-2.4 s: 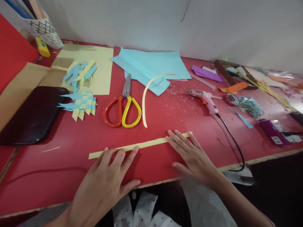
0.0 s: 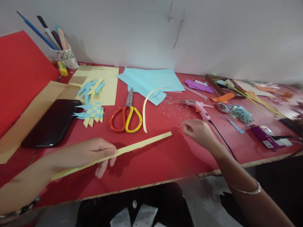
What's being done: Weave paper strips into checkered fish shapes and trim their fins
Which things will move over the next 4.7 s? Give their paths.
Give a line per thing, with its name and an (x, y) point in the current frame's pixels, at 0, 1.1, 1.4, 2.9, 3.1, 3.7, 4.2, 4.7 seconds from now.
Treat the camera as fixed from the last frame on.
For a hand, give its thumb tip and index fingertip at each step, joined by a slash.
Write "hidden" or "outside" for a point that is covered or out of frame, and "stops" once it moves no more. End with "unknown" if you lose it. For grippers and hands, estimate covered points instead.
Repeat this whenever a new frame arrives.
long yellow paper strip: (116, 153) (142, 151) (137, 145) (120, 153) (126, 153) (132, 149) (158, 143) (142, 147)
left hand: (121, 149)/(111, 169) (122, 150)/(119, 159) (91, 143)/(87, 151) (122, 152)/(113, 169) unknown
right hand: (186, 128)/(187, 133) (156, 146)/(163, 154) (172, 139)/(180, 146) (161, 142)/(159, 142) (143, 153)/(149, 158) (157, 151)/(160, 159) (173, 147)/(175, 153) unknown

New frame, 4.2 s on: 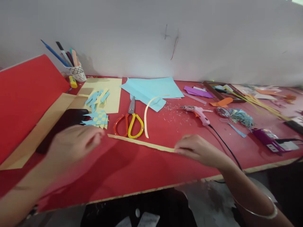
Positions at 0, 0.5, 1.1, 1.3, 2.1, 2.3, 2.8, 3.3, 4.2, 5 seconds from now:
long yellow paper strip: (159, 148) (143, 151) (147, 157) (135, 154) (146, 147) (142, 152) (167, 128) (126, 131) (144, 164) (137, 169)
left hand: (98, 138)/(101, 137) (142, 150)/(137, 160) (147, 154)/(138, 164) (134, 153)/(125, 163) (142, 147)/(136, 156) (132, 146)/(127, 156) (100, 116)/(94, 125) (127, 106)/(131, 117) (149, 134)/(147, 143) (152, 133)/(152, 144)

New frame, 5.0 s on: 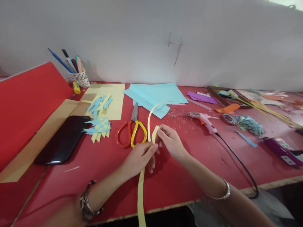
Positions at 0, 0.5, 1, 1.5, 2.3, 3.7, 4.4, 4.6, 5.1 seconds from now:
long yellow paper strip: (141, 186) (141, 197) (138, 200) (123, 203) (131, 197) (135, 188) (132, 185) (134, 181) (135, 176)
left hand: (157, 144)/(157, 156) (147, 135)/(148, 132) (145, 134)/(143, 143) (145, 133)/(141, 145) (146, 133)/(145, 149) (148, 135)/(147, 151) (146, 135)/(147, 150) (143, 132)/(144, 146) (145, 134)/(146, 147)
right hand: (157, 130)/(158, 138) (151, 134)/(155, 141) (147, 135)/(150, 146) (146, 137)/(148, 150) (147, 133)/(150, 145) stops

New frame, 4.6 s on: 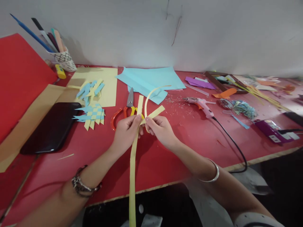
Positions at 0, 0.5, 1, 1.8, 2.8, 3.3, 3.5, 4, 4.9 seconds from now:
long yellow paper strip: (133, 164) (133, 159) (136, 154) (138, 143) (134, 141) (136, 139) (136, 137) (138, 136) (139, 130)

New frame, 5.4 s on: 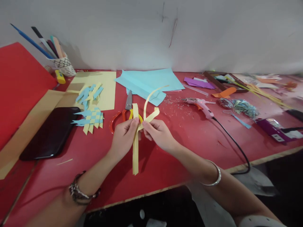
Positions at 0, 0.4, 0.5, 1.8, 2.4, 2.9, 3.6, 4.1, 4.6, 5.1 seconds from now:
long yellow paper strip: (136, 132) (140, 131) (141, 129) (140, 119) (139, 117) (141, 117) (138, 115) (144, 113) (139, 110) (130, 104)
left hand: (138, 119)/(139, 134) (143, 123)/(141, 136) (142, 123)/(140, 136) (140, 120)/(142, 137) (140, 120)/(141, 137) (144, 123)/(145, 139) (143, 122)/(145, 138) (145, 123)/(146, 137) (139, 120)/(142, 134) (132, 116)/(140, 127)
right hand: (142, 121)/(149, 135) (140, 122)/(149, 133) (141, 122)/(149, 133) (144, 121)/(149, 133) (145, 121)/(150, 133) (144, 119)/(150, 131) (144, 120)/(150, 132) (148, 116)/(154, 129) (145, 119)/(150, 131) (151, 132)/(159, 140)

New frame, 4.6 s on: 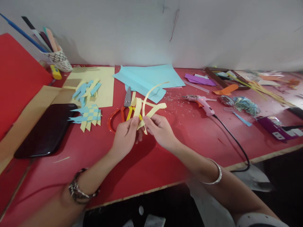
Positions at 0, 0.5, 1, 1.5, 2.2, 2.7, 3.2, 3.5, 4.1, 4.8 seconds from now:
long yellow paper strip: (138, 107) (128, 100) (154, 122) (167, 133) (177, 111) (147, 118) (146, 125) (147, 118) (146, 124) (147, 123)
yellow paper strip torn lengthwise: hidden (158, 104) (174, 103) stops
thin tapered yellow paper strip: (146, 96) (146, 96) (146, 96) (148, 99) (154, 99) stops
left hand: (137, 117)/(141, 131) (130, 113)/(139, 124) (153, 129)/(151, 140) (161, 146)/(156, 150) (144, 128)/(146, 140) (132, 120)/(130, 133) (141, 127)/(138, 135) (131, 114)/(133, 118) (139, 120)/(143, 117) (143, 123)/(143, 129)
right hand: (144, 116)/(149, 129) (151, 129)/(159, 138) (164, 120)/(150, 113) (153, 122)/(146, 119) (168, 102)/(166, 112) (162, 122)/(160, 120) (150, 127)/(157, 135) (155, 120)/(163, 127) (154, 127)/(161, 134) (154, 126)/(166, 131)

